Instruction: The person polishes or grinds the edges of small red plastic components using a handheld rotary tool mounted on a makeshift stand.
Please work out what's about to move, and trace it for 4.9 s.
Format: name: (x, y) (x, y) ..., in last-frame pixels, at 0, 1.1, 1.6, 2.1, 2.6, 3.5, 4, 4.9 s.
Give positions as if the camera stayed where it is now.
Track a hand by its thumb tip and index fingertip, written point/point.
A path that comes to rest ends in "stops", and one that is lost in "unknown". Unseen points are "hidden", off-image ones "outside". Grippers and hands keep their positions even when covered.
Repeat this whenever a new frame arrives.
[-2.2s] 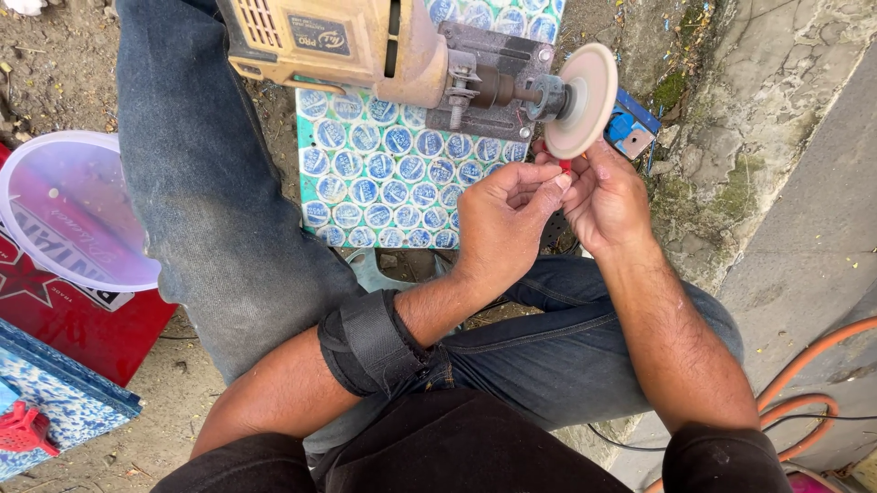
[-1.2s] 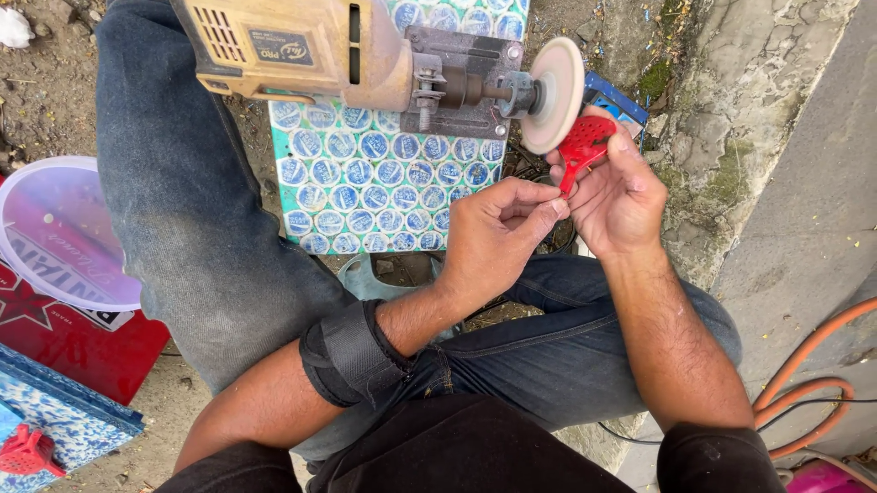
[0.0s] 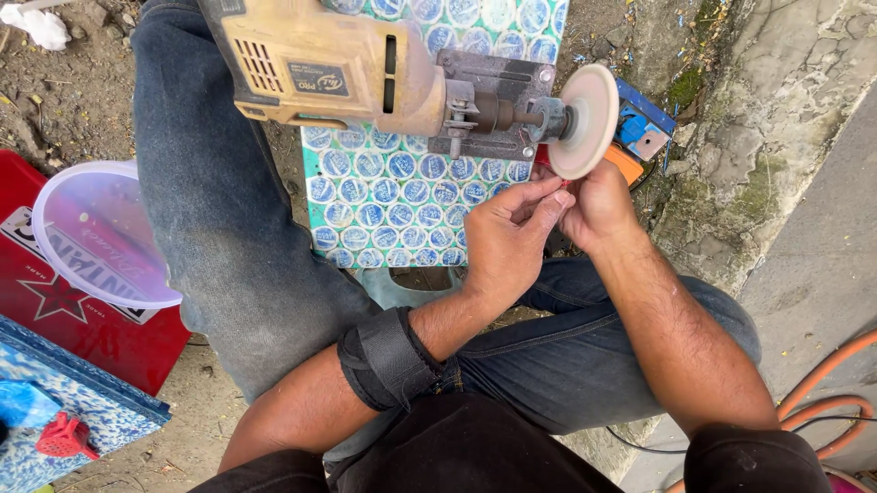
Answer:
left hand: (563, 201)/(562, 183) (560, 203)/(562, 184) (556, 204)/(559, 187) (558, 209)/(561, 190) (555, 203)/(558, 184) (556, 211)/(561, 191) (563, 227)/(567, 209) (561, 221)/(558, 204)

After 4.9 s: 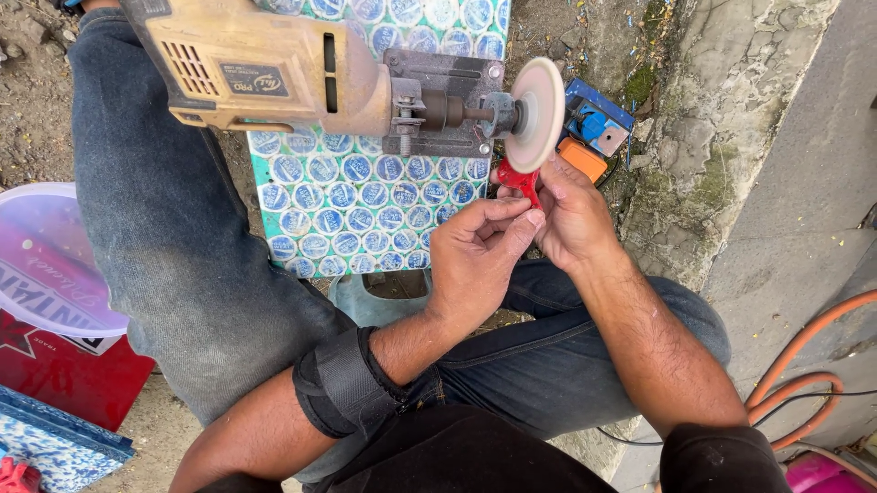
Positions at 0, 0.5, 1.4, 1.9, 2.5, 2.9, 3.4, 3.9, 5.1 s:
red plastic piece with a round head and narrow stem: (519, 179) (528, 179) (534, 177) (544, 176) (542, 181) (536, 191) (526, 179) (526, 175) (560, 191)
left hand: (533, 223)/(529, 207) (530, 219)/(527, 202) (532, 208)/(529, 198) (537, 225)/(535, 211) (536, 233)/(532, 222) (541, 248)/(535, 233) (541, 219)/(532, 203) (554, 211)/(544, 197) (544, 242)/(554, 223)
right hand: (548, 155)/(517, 147) (563, 148)/(525, 142) (569, 147)/(535, 143) (578, 157)/(539, 146) (576, 163)/(536, 154) (571, 175)/(534, 168) (559, 159)/(528, 151) (552, 157)/(521, 151) (583, 190)/(562, 177)

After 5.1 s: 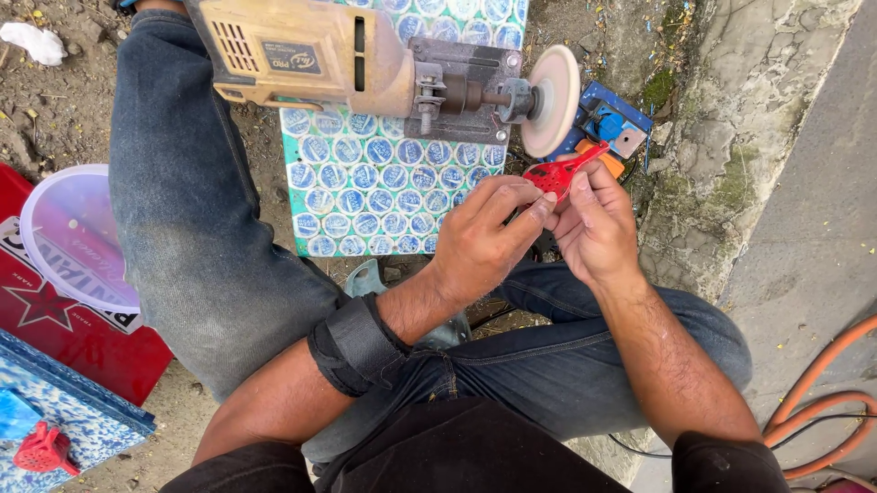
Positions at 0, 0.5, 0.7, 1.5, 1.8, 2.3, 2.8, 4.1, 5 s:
red plastic piece with a round head and narrow stem: (559, 173) (533, 176) (534, 175) (533, 174) (541, 170) (542, 169) (548, 160) (542, 160) (532, 158)
left hand: (541, 220)/(551, 198) (514, 204)/(509, 200) (514, 202)/(508, 201) (514, 201)/(503, 201) (519, 195)/(507, 197) (519, 195)/(511, 191) (521, 196)/(507, 173) (527, 182)/(515, 160) (512, 181)/(503, 167)
right hand: (584, 175)/(563, 163) (569, 161)/(549, 156) (573, 158)/(557, 158) (567, 158)/(553, 156) (579, 154)/(563, 156) (578, 150)/(561, 151) (572, 153)/(573, 145) (575, 150)/(568, 146) (560, 148)/(554, 145)

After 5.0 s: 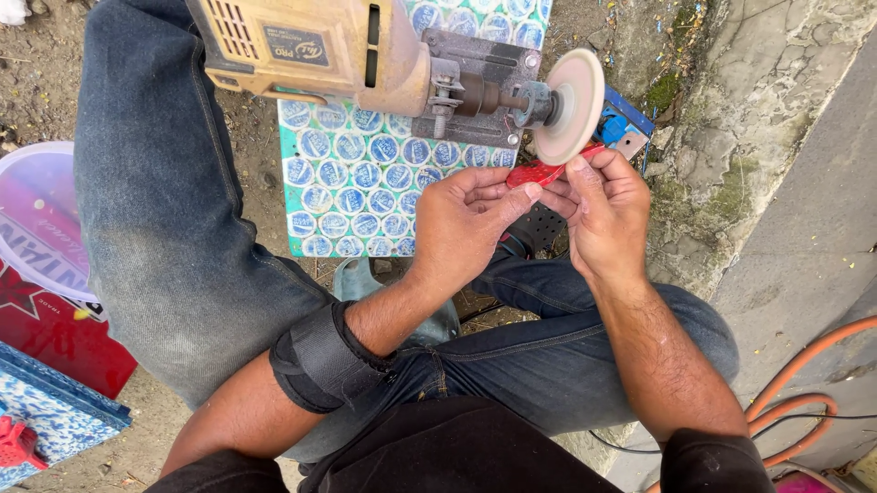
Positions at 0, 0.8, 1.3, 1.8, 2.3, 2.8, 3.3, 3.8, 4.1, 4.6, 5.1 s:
red plastic piece with a round head and narrow stem: (548, 170) (556, 170) (561, 171) (578, 170) (572, 164) (577, 163) (580, 157) (586, 141) (580, 152) (582, 149) (585, 146)
left hand: (528, 193)/(516, 176) (538, 197)/(523, 169) (537, 196)/(525, 167) (552, 193)/(518, 164) (540, 182)/(508, 164) (543, 180)/(513, 167) (539, 173)/(515, 165) (536, 182)/(517, 164) (538, 221)/(531, 206) (557, 212)/(560, 146) (556, 218)/(558, 147)
right hand: (578, 161)/(571, 157) (590, 161)/(587, 162) (595, 166)/(592, 162) (614, 168)/(614, 166) (599, 164)/(602, 161) (606, 165)/(612, 165) (601, 163)/(612, 161) (593, 151)/(611, 144) (587, 156)/(602, 149) (605, 149)/(617, 145) (615, 142)/(620, 142)

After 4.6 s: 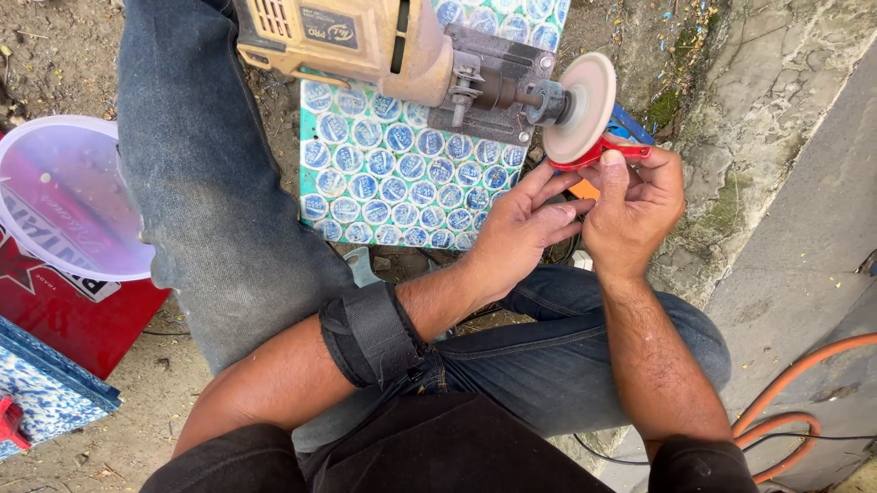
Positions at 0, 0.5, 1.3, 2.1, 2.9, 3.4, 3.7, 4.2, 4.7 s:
red plastic piece with a round head and narrow stem: (593, 153) (596, 150) (583, 165) (565, 163) (565, 164) (558, 172) stops
left hand: (567, 212)/(572, 151) (567, 217)/(570, 151) (539, 192)/(559, 175) (533, 180)/(549, 172) (532, 183)/(547, 183) (532, 189)/(542, 198) (536, 191)/(544, 204) (540, 196)/(544, 212) (544, 192)/(548, 207)
right hand: (616, 154)/(626, 151) (625, 147)/(629, 147) (615, 156)/(616, 156) (594, 151)/(592, 152) (592, 155)/(593, 153) (591, 150)/(581, 147) (585, 150)/(574, 145) (584, 157)/(571, 147) (588, 158)/(573, 146)

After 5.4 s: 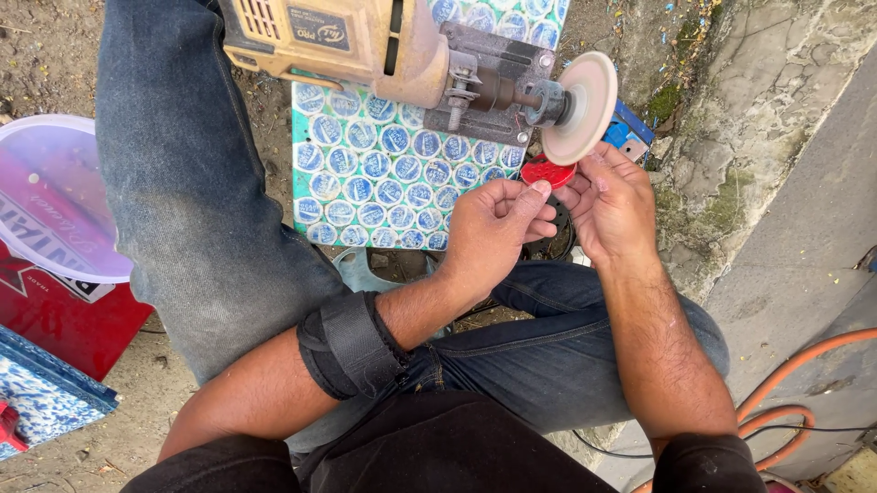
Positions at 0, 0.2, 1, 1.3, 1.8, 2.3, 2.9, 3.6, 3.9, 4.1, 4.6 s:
red plastic piece with a round head and narrow stem: (552, 171) (571, 164) (580, 164) (583, 164) (579, 160) (571, 168) (574, 169) (578, 166) (567, 169) (579, 171) (575, 167)
left hand: (539, 186)/(544, 199) (551, 184)/(555, 190) (546, 181)/(562, 170) (547, 178)/(566, 173) (537, 173)/(559, 164) (527, 180)/(546, 186) (535, 182)/(549, 189) (540, 175)/(554, 178) (529, 183)/(541, 187) (542, 181)/(556, 182) (537, 179)/(549, 183)
right hand: (587, 151)/(574, 141) (608, 144)/(595, 138) (596, 166)/(617, 156) (605, 167)/(622, 159) (604, 159)/(617, 152) (603, 164)/(609, 157) (609, 164)/(610, 159) (614, 164)/(617, 155) (599, 165)/(601, 158) (615, 167)/(617, 160) (608, 160)/(608, 157)

